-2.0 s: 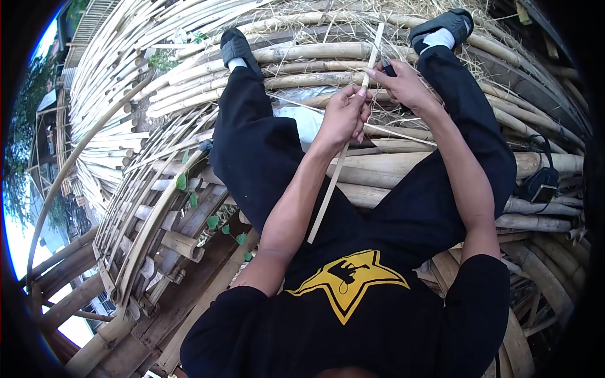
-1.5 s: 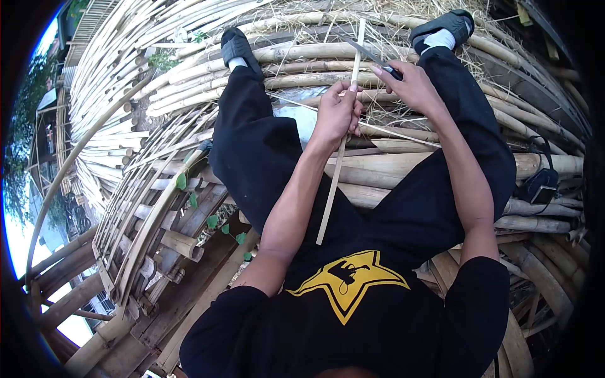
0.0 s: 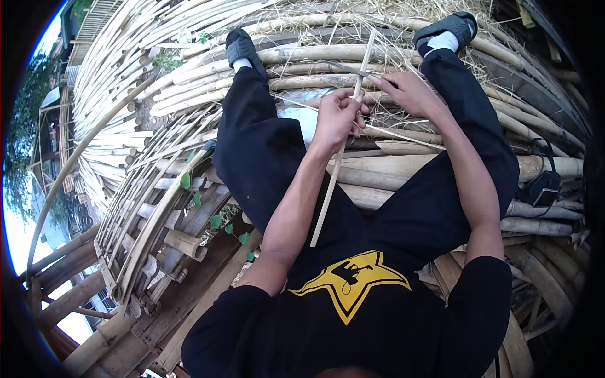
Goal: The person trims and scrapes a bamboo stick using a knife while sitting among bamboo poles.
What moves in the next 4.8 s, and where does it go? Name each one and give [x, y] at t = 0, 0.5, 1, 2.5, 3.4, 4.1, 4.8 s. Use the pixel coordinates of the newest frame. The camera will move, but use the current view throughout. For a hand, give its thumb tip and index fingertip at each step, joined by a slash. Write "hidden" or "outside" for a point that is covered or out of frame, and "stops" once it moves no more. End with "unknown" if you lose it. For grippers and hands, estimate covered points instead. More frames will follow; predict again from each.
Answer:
thin flat bamboo strip: [345, 138] [337, 148] [338, 142] [333, 150] [329, 150] [328, 153] [347, 144]
black-handled knife: [371, 77] [377, 76] [361, 88] [385, 63] [404, 58] [366, 85] [388, 55]
left hand: [362, 96]/[364, 94] [355, 96]/[361, 93] [352, 96]/[356, 94] [349, 94]/[356, 100] [351, 99]/[357, 98] [347, 99]/[346, 99] [367, 95]/[376, 94]
right hand: [376, 77]/[387, 87] [383, 79]/[395, 85] [370, 92]/[384, 99] [393, 64]/[405, 75] [409, 57]/[420, 68] [372, 82]/[385, 87] [369, 64]/[379, 79]

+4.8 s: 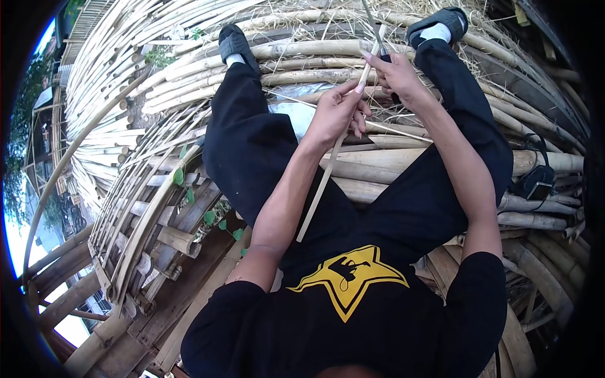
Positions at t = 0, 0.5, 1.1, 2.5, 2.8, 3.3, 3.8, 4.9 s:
thin flat bamboo strip: [341, 137] [359, 78] [322, 88] [316, 75] [315, 88] [326, 89] [323, 91] [311, 80]
black-handled knife: [382, 49] outside [369, 45] [361, 20] [354, 20] [344, 21] [336, 21] [338, 36]
left hand: [361, 88]/[370, 87] [356, 110]/[366, 111] [328, 96]/[344, 90] [331, 51]/[335, 50] [328, 54]/[331, 62] [337, 57]/[340, 56] [332, 49]/[342, 51] [320, 63]/[329, 62]
right hand: [363, 58]/[373, 72] outside [349, 52]/[358, 62] [365, 27]/[396, 34] [373, 28]/[401, 31] [376, 30]/[405, 37] [344, 24]/[362, 27] [346, 46]/[363, 51]

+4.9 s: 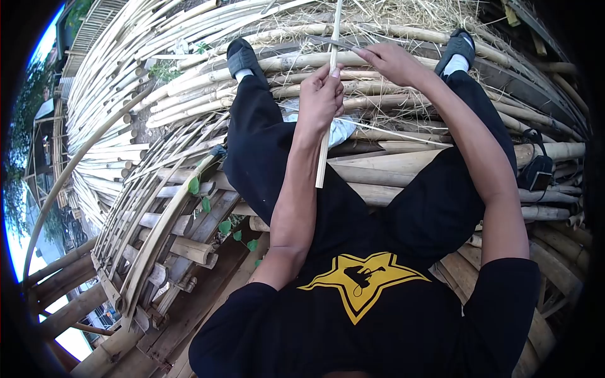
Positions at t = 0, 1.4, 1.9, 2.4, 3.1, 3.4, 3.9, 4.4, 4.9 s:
thin flat bamboo strip: [331, 87] [323, 83] [349, 76] [342, 82] [359, 111] [341, 114] [331, 125] [332, 116] [338, 112]
black-handled knife: [352, 47] [407, 28] [360, 44] [366, 40] [372, 33] [345, 65] [377, 30] [360, 46] [355, 58]
left hand: [339, 71]/[346, 71] [332, 81]/[336, 93] [347, 59]/[359, 64] [338, 67]/[351, 73] [357, 71]/[364, 81] [343, 73]/[351, 78] [337, 86]/[342, 91] [341, 80]/[349, 72] [347, 83]/[353, 76]
right hand: [360, 56]/[374, 61] [408, 28]/[424, 43] [368, 50]/[385, 59] [375, 45]/[390, 52] [361, 43]/[373, 52] [355, 67]/[373, 74] [384, 32]/[398, 44] [368, 50]/[382, 57] [367, 60]/[384, 64]

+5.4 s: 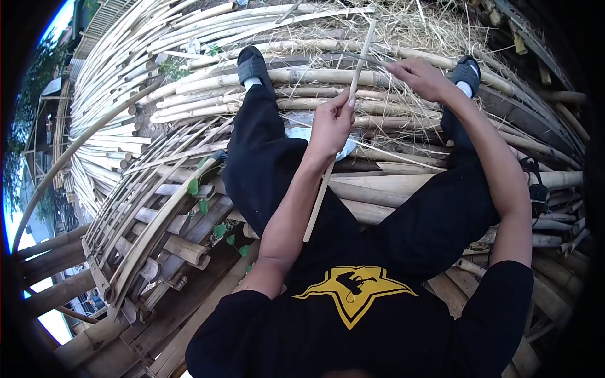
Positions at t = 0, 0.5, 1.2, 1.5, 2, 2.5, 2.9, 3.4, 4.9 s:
thin flat bamboo strip: [342, 130] [328, 120] [271, 72] [285, 83] [277, 144] [307, 145] [327, 136] [335, 139] [340, 169]
black-handled knife: [380, 63] [382, 48] [372, 53] [385, 42] [362, 45] [353, 43] [345, 82] [346, 86] [353, 115]
left hand: [354, 103]/[360, 98] [316, 80]/[323, 76] [255, 79]/[225, 90] [303, 73]/[286, 72] [346, 93]/[334, 95] [326, 89]/[338, 100] [336, 99]/[344, 103] [338, 99]/[349, 101] [342, 121]/[348, 126]
right hand: [389, 67]/[405, 76] [388, 56]/[399, 73] [374, 67]/[389, 66] [382, 58]/[395, 51] [364, 62]/[373, 52] [349, 59]/[369, 59] [346, 89]/[361, 80] [357, 91]/[371, 93] [358, 116]/[379, 120]

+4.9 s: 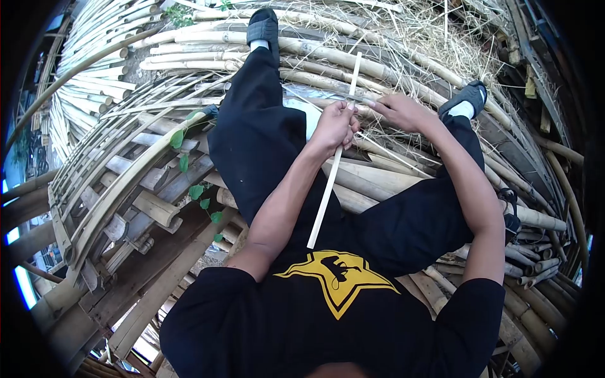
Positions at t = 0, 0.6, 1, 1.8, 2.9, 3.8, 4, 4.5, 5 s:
thin flat bamboo strip: [338, 151] [329, 153] [339, 144] [338, 157] [336, 149] [337, 151] [338, 142] [337, 132] [339, 146]
black-handled knife: [364, 101] [355, 105] [395, 76] [367, 102] [366, 96] [374, 87] [401, 73] [385, 76] [368, 88]
left hand: [353, 104]/[357, 111] [348, 109]/[349, 115] [355, 104]/[356, 110] [361, 110]/[362, 115] [358, 105]/[361, 109] [362, 104]/[366, 108] [359, 101]/[365, 107] [339, 80]/[350, 89] [353, 90]/[358, 103]
right hand: [370, 104]/[386, 113] [364, 107]/[378, 116] [392, 83]/[407, 94] [380, 112]/[385, 112] [383, 101]/[387, 102] [384, 98]/[390, 98] [407, 83]/[413, 85] [384, 86]/[391, 90] [384, 93]/[391, 92]

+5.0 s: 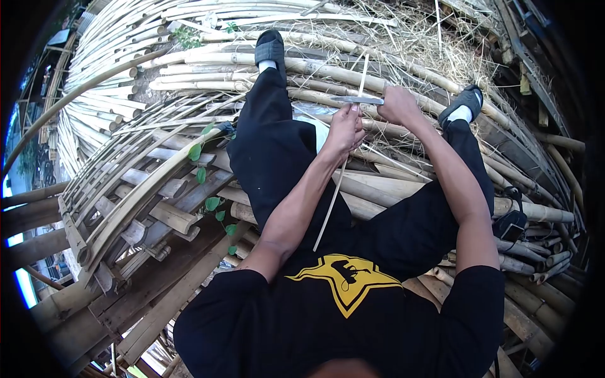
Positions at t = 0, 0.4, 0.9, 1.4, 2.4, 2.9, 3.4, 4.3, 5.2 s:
thin flat bamboo strip: [347, 155] [346, 152] [346, 149] [347, 148] [349, 147] [369, 128] [367, 101] [360, 114] [357, 122]
black-handled knife: [371, 101] [439, 63] [371, 103] [422, 67] [414, 64] [403, 59] [389, 70] [434, 49] [423, 49]
left hand: [357, 103]/[362, 114] [356, 108]/[362, 118] [360, 106]/[365, 111] [360, 106]/[367, 111] [362, 105]/[369, 111] [377, 106]/[384, 114] [371, 97]/[378, 104] [364, 106]/[366, 117] [366, 111]/[367, 117]
right hand: [385, 104]/[392, 103] [441, 72]/[447, 77] [383, 110]/[389, 109] [422, 80]/[430, 83] [415, 67]/[424, 84] [382, 67]/[388, 77] [389, 76]/[405, 88] [432, 59]/[438, 67] [428, 63]/[434, 65]

